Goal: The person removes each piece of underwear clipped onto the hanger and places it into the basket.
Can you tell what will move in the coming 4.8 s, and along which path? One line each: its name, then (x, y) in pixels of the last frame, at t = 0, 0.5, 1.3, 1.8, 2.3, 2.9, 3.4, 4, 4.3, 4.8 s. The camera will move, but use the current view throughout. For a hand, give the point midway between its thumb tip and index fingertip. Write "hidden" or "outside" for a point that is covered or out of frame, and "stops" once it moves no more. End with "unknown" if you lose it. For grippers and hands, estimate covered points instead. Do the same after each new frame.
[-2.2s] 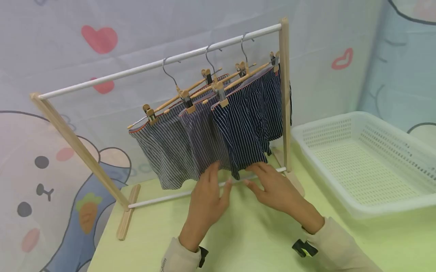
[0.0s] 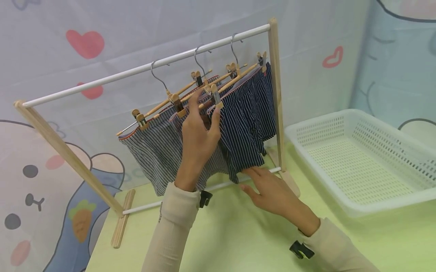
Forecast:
navy striped underwear: (245, 120) (245, 120) (245, 120) (246, 116) (245, 111) (242, 110) (239, 117) (239, 131) (237, 142) (237, 157)
wooden clip hanger: (238, 76) (238, 76) (239, 77) (238, 75) (235, 69) (228, 72) (224, 81) (222, 98) (223, 108) (231, 120)
left hand: (218, 102) (221, 97) (222, 96) (220, 95) (219, 93) (211, 99) (206, 109) (204, 123) (203, 131) (206, 140)
right hand: (245, 175) (246, 174) (248, 174) (250, 172) (252, 171) (254, 172) (254, 171) (255, 169) (258, 167) (262, 159)

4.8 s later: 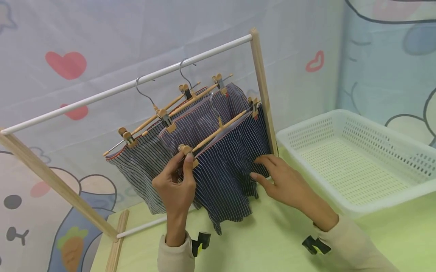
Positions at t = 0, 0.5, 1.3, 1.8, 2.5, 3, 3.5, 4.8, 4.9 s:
navy striped underwear: (230, 166) (226, 173) (225, 178) (228, 181) (231, 188) (228, 191) (228, 193) stops
wooden clip hanger: (221, 128) (218, 138) (216, 143) (222, 148) (227, 155) (224, 158) (223, 160) (222, 163) (220, 163)
left hand: (197, 152) (193, 158) (186, 162) (188, 164) (190, 168) (188, 171) (189, 173) (188, 169) (187, 169)
right hand: (257, 166) (253, 157) (262, 144) (267, 135) (270, 143) (268, 147) (268, 144) (265, 149) (265, 148)

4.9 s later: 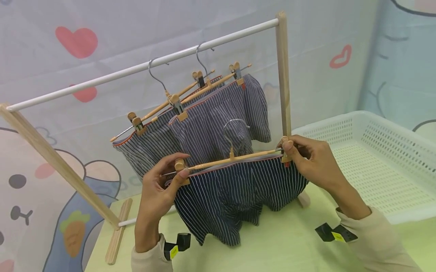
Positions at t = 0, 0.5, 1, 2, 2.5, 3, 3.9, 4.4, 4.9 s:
navy striped underwear: (238, 193) (241, 195) (241, 197) (243, 197) (245, 197) (245, 198) (237, 214) (228, 223) (227, 222)
right hand: (282, 146) (285, 144) (283, 142) (285, 142) (286, 142) (287, 142) (289, 140) (291, 140) (287, 142)

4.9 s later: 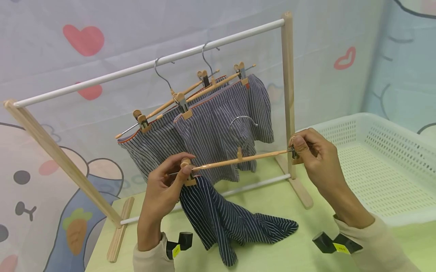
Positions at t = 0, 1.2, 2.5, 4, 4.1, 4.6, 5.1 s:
navy striped underwear: (230, 221) (231, 221) (231, 221) (230, 224) (231, 231) (241, 240) (241, 240)

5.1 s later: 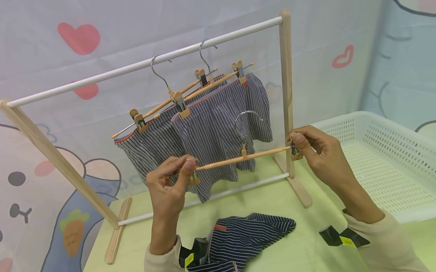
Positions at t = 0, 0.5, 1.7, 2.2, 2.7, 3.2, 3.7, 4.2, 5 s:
wooden clip hanger: (245, 158) (244, 157) (244, 156) (243, 154) (242, 150) (235, 144) (238, 140) (235, 137) (232, 130)
left hand: (202, 159) (203, 159) (206, 159) (205, 164) (204, 161) (200, 158) (204, 154) (203, 153) (206, 147)
right hand: (290, 139) (290, 139) (289, 137) (287, 136) (290, 131) (300, 121) (298, 125) (292, 130) (288, 133)

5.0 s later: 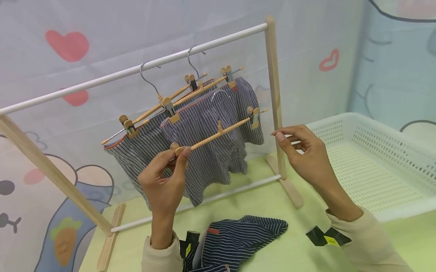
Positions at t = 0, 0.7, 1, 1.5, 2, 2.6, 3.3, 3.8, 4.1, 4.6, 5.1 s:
wooden clip hanger: (221, 133) (220, 119) (219, 113) (220, 101) (219, 94) (218, 84) (224, 74) (227, 77) (228, 81) stops
left hand: (195, 150) (196, 135) (197, 129) (199, 118) (198, 108) (197, 98) (203, 87) (208, 87) (210, 90) (206, 88) (202, 99)
right hand: (276, 136) (274, 138) (273, 138) (272, 138) (272, 138) (272, 139) (272, 139) (269, 141) (266, 144) (261, 148) (259, 150)

